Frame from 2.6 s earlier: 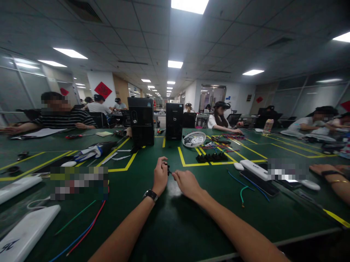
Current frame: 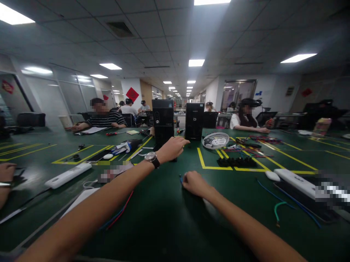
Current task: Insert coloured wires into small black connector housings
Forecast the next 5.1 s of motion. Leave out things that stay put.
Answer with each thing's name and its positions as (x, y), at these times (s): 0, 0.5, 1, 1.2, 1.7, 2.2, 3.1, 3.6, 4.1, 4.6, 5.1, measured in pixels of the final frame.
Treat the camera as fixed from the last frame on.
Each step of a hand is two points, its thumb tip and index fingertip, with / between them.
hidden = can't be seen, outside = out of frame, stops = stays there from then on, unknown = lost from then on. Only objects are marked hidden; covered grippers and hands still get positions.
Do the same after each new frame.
black connector housing: (222, 162) (222, 162) (222, 163) (207, 165) (192, 183) (194, 176) (188, 172) (185, 169) stops
blue wire with terminal: (181, 180) (140, 185) stops
green wire with terminal: (276, 209) (276, 209) (276, 209) (276, 209) (257, 196) (241, 184) (192, 174) (194, 176) (191, 178) stops
right hand: (188, 183)/(187, 184) (199, 170)/(198, 164) (214, 162)/(216, 158) (205, 164)/(209, 163) (249, 193)/(232, 189) (235, 183)/(233, 184) (192, 175)/(193, 178) (193, 176)/(193, 179) (191, 179)/(190, 181) stops

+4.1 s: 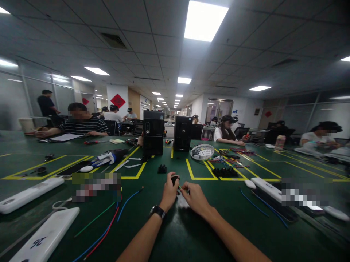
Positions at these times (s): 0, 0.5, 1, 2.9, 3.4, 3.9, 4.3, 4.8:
black connector housing: (175, 180) (176, 180) (177, 180) (175, 180) (173, 183) (175, 188) (176, 180) (177, 170)
left hand: (179, 179)/(176, 173) (180, 180)/(178, 173) (180, 179)/(177, 173) (169, 174)/(166, 168) (163, 177)/(162, 172) (175, 174)/(177, 179) (177, 177)/(178, 172) (175, 174)/(177, 169)
right hand: (182, 190)/(181, 193) (184, 189)/(182, 191) (182, 191)/(181, 192) (179, 188)/(177, 194) (180, 191)/(179, 199) (180, 194)/(178, 203) (185, 187)/(184, 194) (180, 189)/(180, 196)

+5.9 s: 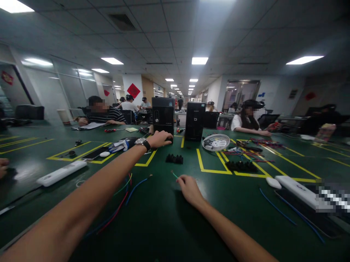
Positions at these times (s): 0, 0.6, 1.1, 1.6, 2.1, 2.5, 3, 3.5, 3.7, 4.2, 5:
black connector housing: (232, 166) (233, 166) (195, 176) (184, 179) (188, 177) (189, 177) (191, 179) (190, 178) (190, 177) (192, 179) (190, 175)
green wire with terminal: (176, 175) (145, 181) stops
short blue wire: (275, 208) (275, 208) (275, 208) (266, 197) (220, 177) (204, 174) (198, 181) (194, 180) (195, 180) (195, 180) (196, 184)
left hand: (172, 143)/(173, 139) (203, 194)/(206, 189) (190, 170)/(193, 171) (181, 168)/(184, 170) (183, 168)/(188, 169) (185, 168)/(190, 170) (187, 171)/(192, 171) (187, 170)/(191, 170) (187, 170)/(190, 169) (188, 171)/(191, 170) (194, 177)/(192, 168)
right hand: (179, 178)/(176, 183) (229, 169)/(231, 162) (195, 178)/(196, 172) (264, 182)/(262, 182) (223, 184)/(220, 179) (209, 179)/(209, 182) (199, 180)/(198, 181) (198, 182)/(196, 183) (198, 182)/(196, 184) (198, 183)/(197, 184) (197, 185)/(196, 187)

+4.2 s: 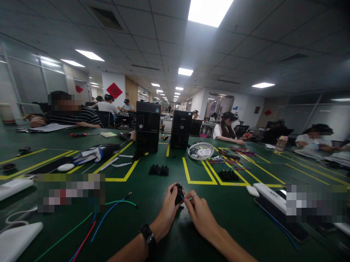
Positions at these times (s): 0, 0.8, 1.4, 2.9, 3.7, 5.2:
black connector housing: (179, 194) (176, 191) (176, 192) (173, 195) (171, 193) (178, 200)
short blue wire: (183, 197) (184, 201) (184, 201) (181, 202) (175, 202) (184, 192)
left hand: (175, 185)/(178, 184) (182, 193)/(180, 182) (182, 192)/(181, 189) (169, 183)/(170, 178) (166, 180)/(166, 178) (173, 183)/(176, 186)
right hand: (186, 199)/(184, 201) (185, 203)/(183, 204) (182, 204)/(181, 207) (186, 199)/(184, 211) (177, 207)/(175, 218) (181, 206)/(181, 193)

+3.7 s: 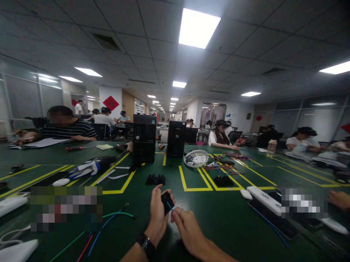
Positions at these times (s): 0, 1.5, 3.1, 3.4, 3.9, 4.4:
black connector housing: (167, 202) (175, 208) (170, 180) stops
black connector housing: (220, 181) (220, 181) (220, 181) (220, 181) (192, 187) (176, 209)
short blue wire: (171, 207) (179, 198) (136, 203) (106, 219) stops
left hand: (162, 187)/(162, 185) (169, 190)/(172, 193) (213, 261)/(220, 254) (204, 249)/(213, 236) (177, 195)/(175, 190) (173, 196)/(169, 191)
right hand: (173, 212)/(171, 224) (176, 212)/(176, 199) (138, 198)/(137, 188) (190, 175)/(191, 170) (192, 191)/(192, 189) (237, 203)/(233, 198)

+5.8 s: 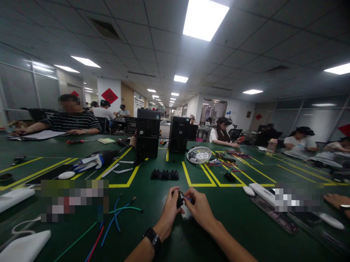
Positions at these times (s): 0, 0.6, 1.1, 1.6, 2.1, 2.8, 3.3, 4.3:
long blue wire: (186, 199) (189, 198) (184, 196) (188, 197) (189, 199) (191, 201) (193, 208) (187, 208)
right hand: (186, 198)/(185, 198) (187, 199)/(185, 196) (185, 198)/(178, 193) (187, 198)/(180, 199) (187, 202)/(180, 203) (183, 203)/(180, 200) (185, 195)/(186, 204) (184, 200)/(189, 214)

